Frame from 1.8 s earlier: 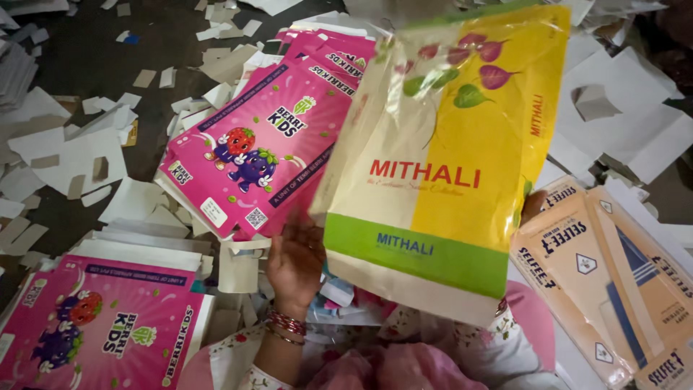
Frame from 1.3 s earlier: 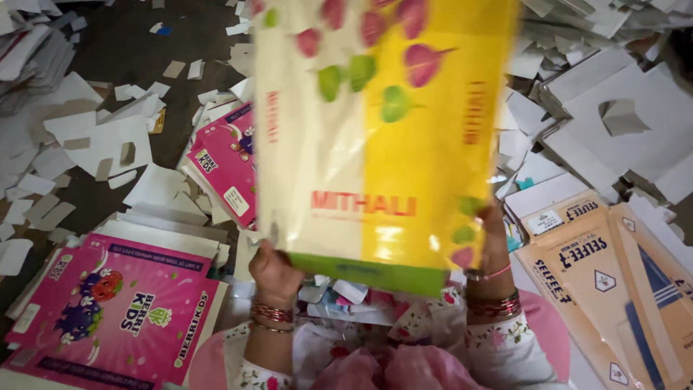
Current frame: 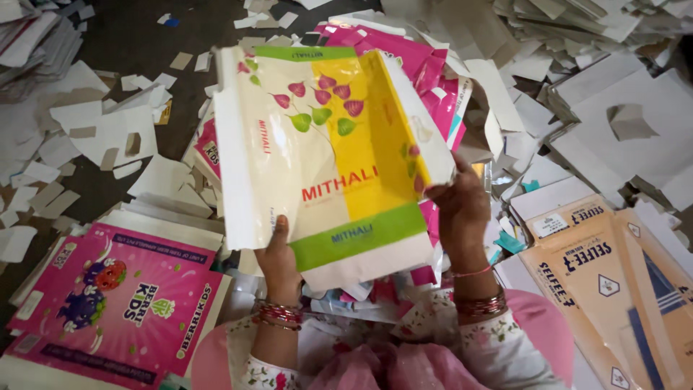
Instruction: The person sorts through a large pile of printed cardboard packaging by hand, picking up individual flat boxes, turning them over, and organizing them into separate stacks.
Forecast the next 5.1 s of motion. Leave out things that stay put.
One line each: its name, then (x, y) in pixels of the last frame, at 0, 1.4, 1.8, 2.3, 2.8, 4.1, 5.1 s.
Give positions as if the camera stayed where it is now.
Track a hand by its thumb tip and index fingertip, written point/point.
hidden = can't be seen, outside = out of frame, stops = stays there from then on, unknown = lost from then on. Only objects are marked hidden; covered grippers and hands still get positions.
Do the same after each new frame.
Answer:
yellow and cream Mithali flat boxes: (330, 163) (382, 265) (358, 272) (346, 248) (325, 250) (104, 307) (100, 327)
left hand: (284, 219)/(265, 206) (264, 262)/(265, 236) (260, 260)/(260, 241) (263, 250)/(261, 226) (230, 265)/(224, 239) (184, 340)/(179, 329) (159, 359)/(152, 370)
right hand: (455, 181)/(449, 158) (515, 189)/(495, 157) (474, 205)/(491, 146) (398, 199)/(392, 166) (447, 195)/(439, 172) (442, 188)/(441, 181) (424, 199)/(418, 180)

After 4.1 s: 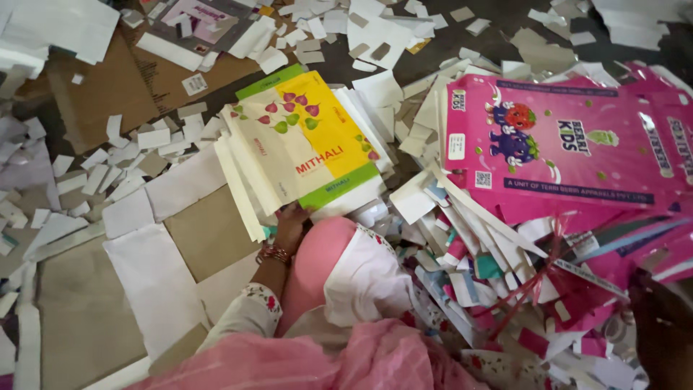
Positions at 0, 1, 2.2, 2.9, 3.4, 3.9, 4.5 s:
yellow and cream Mithali flat boxes: (303, 141) (292, 152) (313, 140) stops
bunch of pink Berri Kids flat boxes: (552, 139) (552, 139) (643, 139) outside (692, 146) (657, 150) (671, 150)
left hand: (312, 206)/(313, 196) (294, 203)/(284, 206) (450, 179)/(453, 167) (551, 286)/(569, 273) (510, 247)/(512, 253) (489, 217)/(498, 218) (486, 198)/(486, 187)
right hand: (633, 285)/(638, 278) (619, 279)/(630, 259) (562, 262)/(569, 243) (553, 265)/(589, 239) (593, 249)/(577, 243) (571, 250)/(551, 261) (515, 263)/(512, 278)

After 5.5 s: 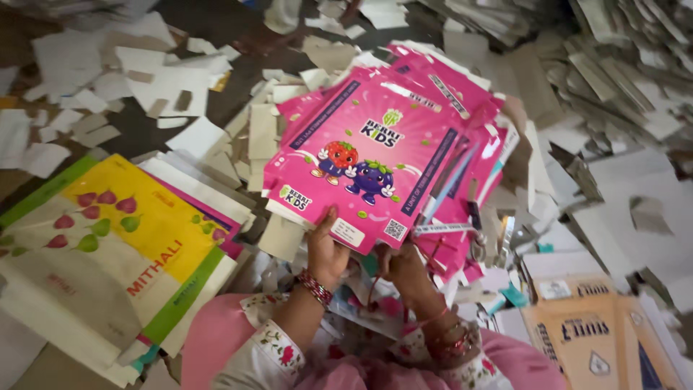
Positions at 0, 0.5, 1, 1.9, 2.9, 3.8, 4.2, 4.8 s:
bunch of pink Berri Kids flat boxes: (370, 154) (369, 142) (393, 205) (365, 152) (364, 152) (316, 165) (296, 176) (319, 149)
left hand: (329, 212)/(332, 202) (316, 206)/(329, 193) (269, 196)/(280, 184) (355, 246)/(368, 219) (357, 226)/(363, 224) (375, 236)/(374, 240) (358, 227)/(362, 241) (382, 250)/(379, 246)
right hand: (379, 271)/(385, 273) (468, 219)/(475, 198) (552, 217)/(516, 203) (400, 239)/(400, 229) (383, 257)/(386, 244) (397, 254)/(397, 227) (396, 241)/(401, 221) (385, 270)/(392, 261)

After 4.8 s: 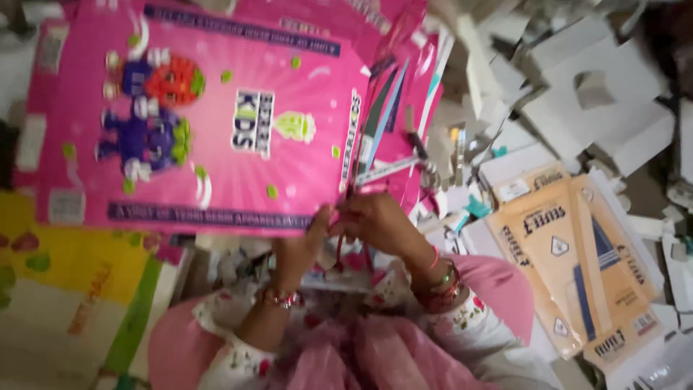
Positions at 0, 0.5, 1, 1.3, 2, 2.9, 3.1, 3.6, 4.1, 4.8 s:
bunch of pink Berri Kids flat boxes: (211, 121) (228, 148) (238, 152) (222, 158) (230, 148) (231, 139) (214, 141) (294, 127) (261, 119) (265, 132)
left hand: (327, 210)/(325, 205) (327, 208)/(334, 211) (315, 216)/(317, 223) (325, 215)/(325, 216) (310, 214)/(315, 213) (298, 207)/(305, 225) (288, 217)/(289, 221) (248, 212)/(248, 202) (246, 223)/(265, 189) (295, 207)/(289, 198)
right hand: (333, 231)/(339, 218) (331, 226)/(349, 228) (327, 246)/(329, 234) (329, 249)/(340, 228) (327, 252)/(329, 245) (315, 335)/(321, 333) (354, 283)/(355, 279) (409, 156)/(408, 131) (356, 188)/(350, 171) (334, 212)/(327, 206)

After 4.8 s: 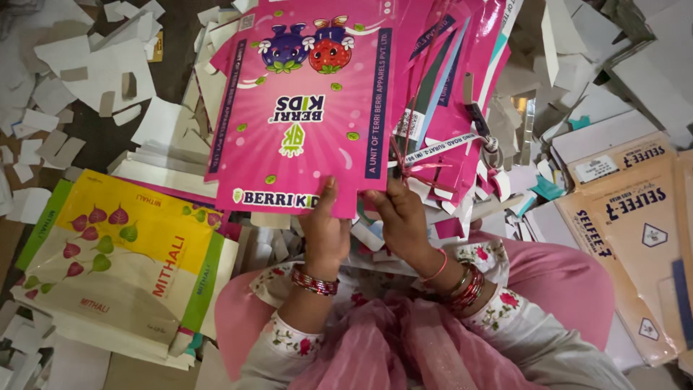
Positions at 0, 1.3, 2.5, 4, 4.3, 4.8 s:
bunch of pink Berri Kids flat boxes: (301, 106) (309, 90) (308, 110) (284, 106) (289, 125) (246, 126)
left hand: (330, 185)/(324, 175) (349, 190)/(358, 193) (231, 213)/(235, 161) (352, 204)/(350, 196) (368, 210)/(366, 200) (362, 195)/(372, 196)
right hand: (370, 192)/(363, 185) (351, 218)/(350, 213) (469, 131)/(492, 120) (377, 226)/(379, 202) (383, 230)/(382, 210) (372, 207)/(379, 198)

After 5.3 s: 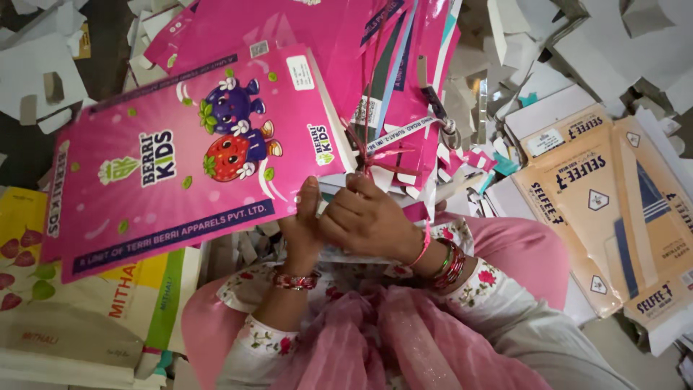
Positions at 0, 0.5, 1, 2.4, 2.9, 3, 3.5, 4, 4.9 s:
bunch of pink Berri Kids flat boxes: (189, 152) (213, 120) (182, 126) (275, 91) (281, 100) (286, 98) (311, 92) (341, 130) (316, 142)
left hand: (311, 181)/(313, 192) (312, 184)/(313, 190) (293, 188)/(294, 179) (208, 173)/(233, 151) (213, 187)/(240, 173) (227, 189)/(242, 174) (264, 195)/(284, 160) (291, 225)/(279, 192) (228, 253)/(219, 223)
right hand: (336, 224)/(334, 217) (338, 242)/(339, 231) (371, 176)/(377, 171) (372, 143)/(368, 107) (381, 172)/(381, 123) (384, 172)/(385, 125) (397, 164)/(396, 143) (414, 149)/(399, 147) (407, 192)/(400, 172)

